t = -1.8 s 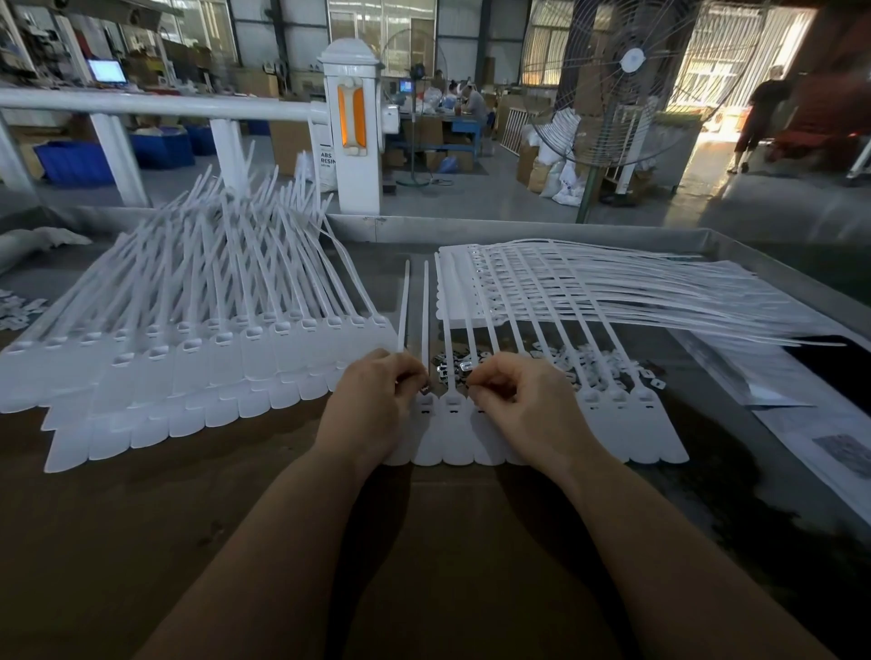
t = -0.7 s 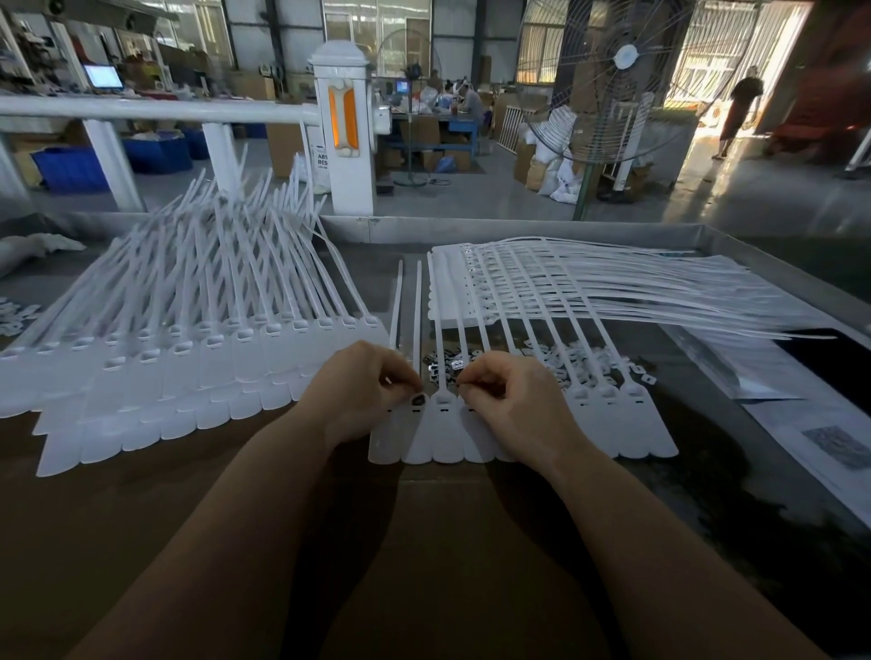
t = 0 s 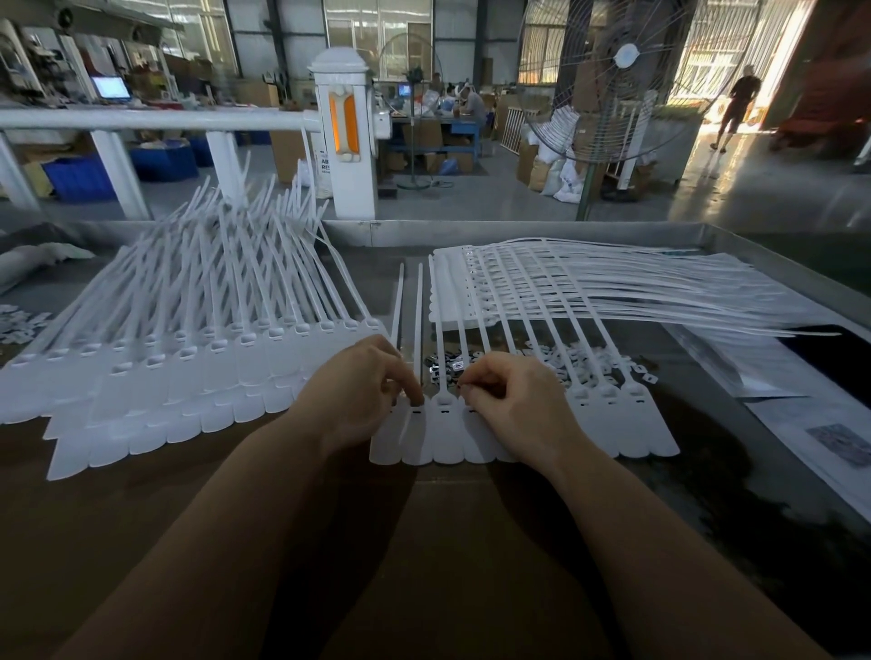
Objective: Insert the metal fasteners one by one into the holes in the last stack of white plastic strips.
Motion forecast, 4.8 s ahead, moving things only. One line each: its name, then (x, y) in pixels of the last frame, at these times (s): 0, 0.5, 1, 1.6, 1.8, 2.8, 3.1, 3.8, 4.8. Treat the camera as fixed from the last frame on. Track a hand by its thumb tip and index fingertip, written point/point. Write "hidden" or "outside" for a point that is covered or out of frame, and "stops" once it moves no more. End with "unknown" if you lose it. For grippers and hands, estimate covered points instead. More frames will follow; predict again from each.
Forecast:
small metal fastener: hidden (411, 382) (425, 387) (443, 393) (446, 394) (443, 405) stops
left hand: (402, 377)/(429, 395) (406, 373)/(415, 361) (406, 374)/(416, 374) (441, 380)/(446, 380) (445, 381)/(448, 386) (418, 399)/(433, 401) (412, 390)/(426, 395) (397, 371)/(421, 379) (428, 357)/(434, 352)
right hand: (462, 384)/(455, 377) (467, 381)/(459, 375) (466, 381)/(459, 378) (465, 379)/(458, 377) (465, 380)/(460, 376) (466, 381)/(459, 377) (465, 382)/(458, 380) (465, 381)/(458, 379) (494, 364)/(488, 359)

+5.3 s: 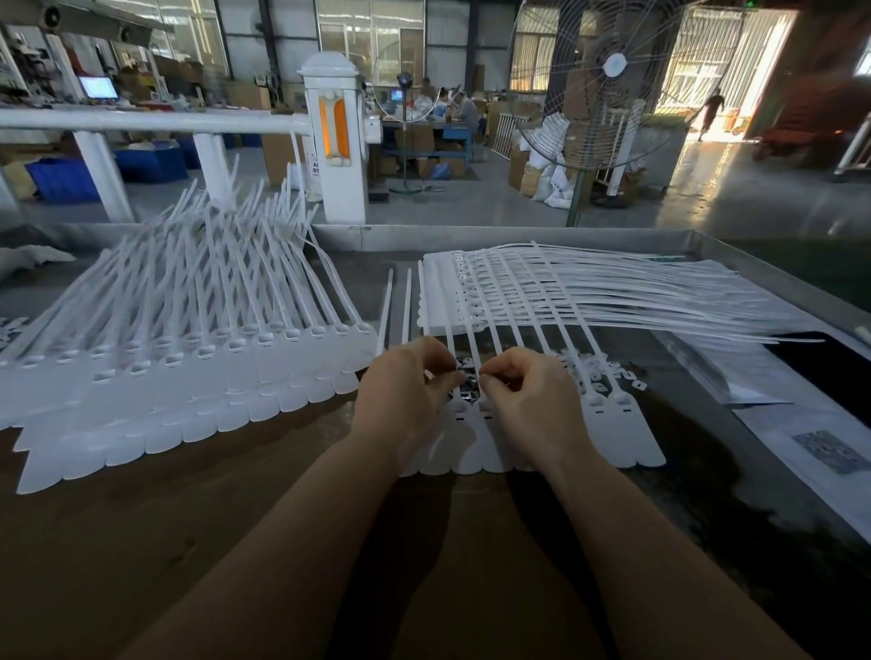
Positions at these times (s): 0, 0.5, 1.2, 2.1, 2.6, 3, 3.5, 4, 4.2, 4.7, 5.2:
small metal fastener: (461, 373) (465, 405) (455, 411) stops
small metal fastener: hidden hidden hidden hidden (435, 370) (440, 362) (494, 364) (489, 403) (487, 406) (483, 408) hidden
left hand: (464, 369)/(459, 360) (472, 402)/(470, 389) (388, 361)/(384, 352) (381, 369)/(372, 346) stops
right hand: (482, 370)/(476, 367) (484, 372)/(476, 367) (489, 367)/(481, 364) (441, 369)/(432, 355) (439, 361)/(435, 352) (442, 351)/(438, 355) (491, 363)/(487, 358) (484, 390)/(477, 398) (480, 392)/(477, 400) (482, 387)/(474, 380) (441, 368)/(435, 360)

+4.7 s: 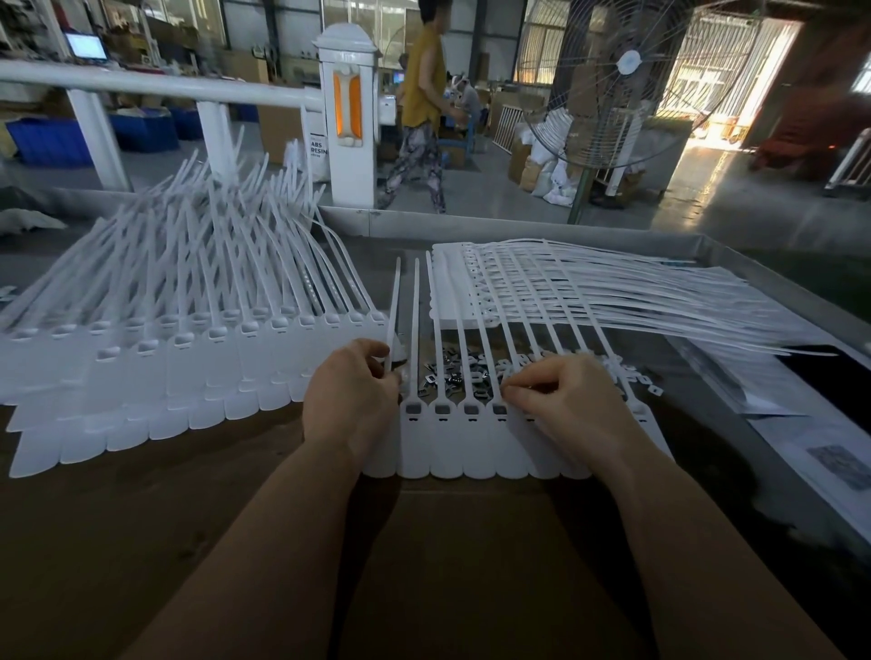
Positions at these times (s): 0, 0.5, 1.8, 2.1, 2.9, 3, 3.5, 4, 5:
small metal fastener: hidden hidden hidden (476, 349) (513, 354) (514, 355) (532, 365) (529, 392) (528, 400)
right hand: (501, 385)/(493, 378) (459, 363)/(451, 355) (464, 348)/(453, 337) (483, 337)/(476, 342) (522, 348)/(511, 342) (524, 347)/(512, 343) (535, 369)/(528, 355) (532, 384)/(522, 381) (528, 385)/(521, 381)

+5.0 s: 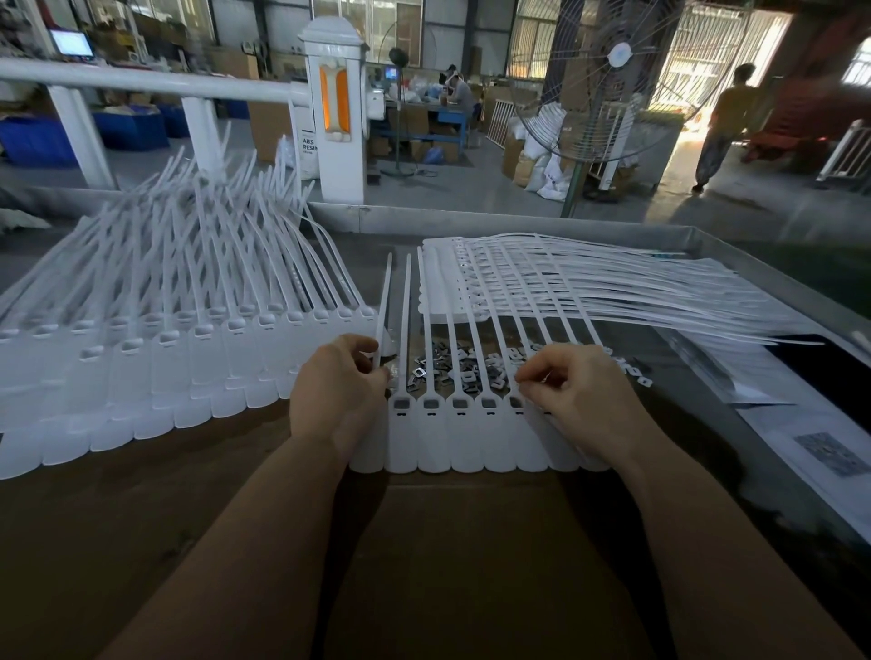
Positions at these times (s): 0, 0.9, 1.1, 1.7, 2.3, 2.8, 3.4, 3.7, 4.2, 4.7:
small metal fastener: hidden (491, 369) (489, 371) (506, 350) (556, 356) (558, 359) (551, 385) (550, 393) (549, 396) (545, 401)
right hand: (516, 378)/(509, 374) (493, 361)/(485, 347) (487, 362)/(477, 352) (512, 344)/(505, 338) (557, 361)/(550, 349) (557, 369)/(548, 344) (550, 377)/(547, 378) (551, 386)/(547, 388) (548, 388)/(545, 385) (568, 386)/(547, 382)

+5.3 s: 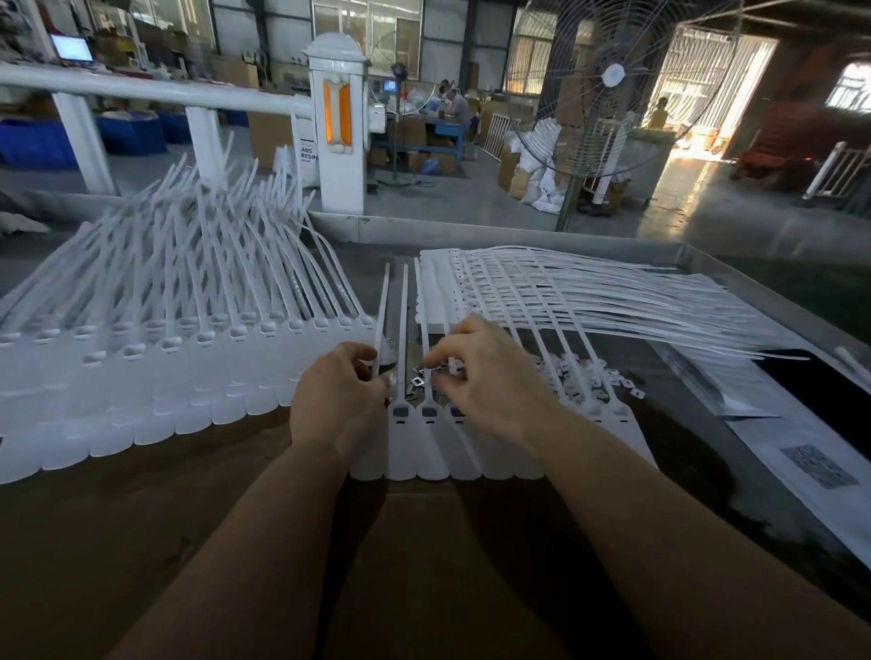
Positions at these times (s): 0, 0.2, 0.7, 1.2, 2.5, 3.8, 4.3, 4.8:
small metal fastener: hidden (412, 382) (413, 373) (540, 358) (566, 403) hidden hidden hidden
small metal fastener: hidden hidden hidden hidden hidden hidden (408, 381) (456, 359)
right hand: (427, 367)/(421, 354) (411, 370)/(409, 362) (420, 352)/(415, 346) (540, 361)/(533, 353) (568, 394)/(564, 392) (455, 350)/(448, 338) (408, 370)/(409, 356) (455, 354)/(451, 353)

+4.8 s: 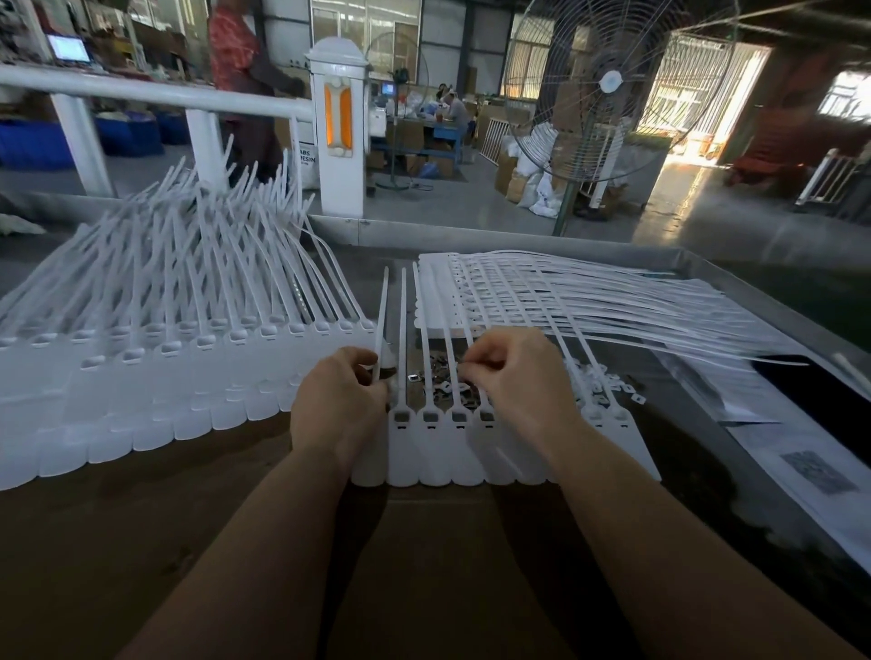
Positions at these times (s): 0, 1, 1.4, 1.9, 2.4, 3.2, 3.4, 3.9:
small metal fastener: (460, 366) (596, 408) (593, 413) hidden hidden hidden hidden (595, 418)
small metal fastener: hidden hidden hidden hidden (442, 369) (474, 346) (522, 357) (594, 375)
right hand: (459, 362)/(455, 360) (598, 405)/(592, 409) (593, 407)/(595, 409) (556, 385)/(549, 384) (445, 365)/(436, 346) (477, 344)/(471, 342) (521, 351)/(514, 350) (599, 380)/(590, 370)

